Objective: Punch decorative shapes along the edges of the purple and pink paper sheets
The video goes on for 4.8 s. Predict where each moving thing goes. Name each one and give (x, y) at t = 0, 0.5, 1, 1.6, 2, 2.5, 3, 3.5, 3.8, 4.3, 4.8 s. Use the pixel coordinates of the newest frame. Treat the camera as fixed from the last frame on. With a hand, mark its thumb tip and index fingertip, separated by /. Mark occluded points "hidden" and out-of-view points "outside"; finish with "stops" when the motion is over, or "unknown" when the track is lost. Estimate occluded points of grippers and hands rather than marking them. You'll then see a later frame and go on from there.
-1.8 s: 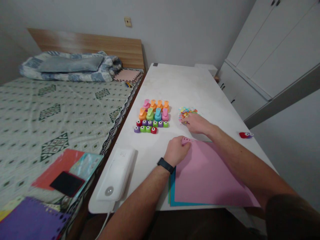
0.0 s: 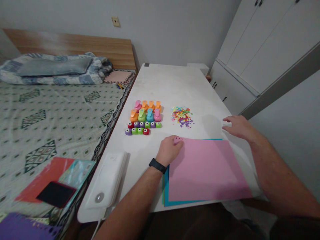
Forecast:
small red craft punch: (234, 131) (234, 130) (207, 129) (193, 135) stops
right hand: (223, 127)/(224, 121) (235, 131)/(233, 129) (208, 132)/(206, 128) (191, 140)/(189, 133) (191, 141)/(189, 133) (191, 144)/(189, 136) (191, 144)/(188, 135) (191, 143)/(187, 137) stops

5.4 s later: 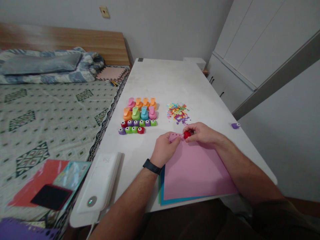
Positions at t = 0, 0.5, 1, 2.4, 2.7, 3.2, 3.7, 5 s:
small red craft punch: (187, 135) (187, 135) (187, 135) (186, 134) (187, 132) (186, 133) (186, 132) (189, 127)
right hand: (186, 142)/(185, 137) (186, 142)/(185, 137) (186, 142)/(185, 138) (186, 142)/(184, 136) (188, 138)/(185, 133) (188, 138)/(182, 132) (187, 137)/(183, 133) (189, 130)/(185, 127)

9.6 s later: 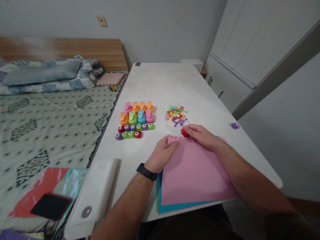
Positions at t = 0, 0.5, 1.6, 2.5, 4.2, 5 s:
small red craft punch: (185, 133) (186, 130) (186, 129) (186, 129) (144, 136) (144, 136)
right hand: (185, 130)/(183, 134) (187, 126)/(184, 131) (188, 124)/(184, 129) (188, 124)/(184, 130) (143, 132)/(148, 129) (185, 139)/(183, 139)

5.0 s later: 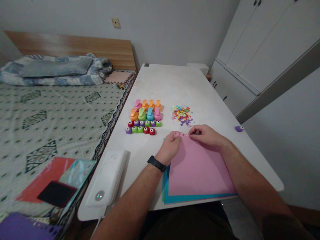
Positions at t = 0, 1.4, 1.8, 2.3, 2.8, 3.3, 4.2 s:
left hand: (182, 137)/(184, 136) (189, 134)/(188, 137) (188, 133)/(187, 137) stops

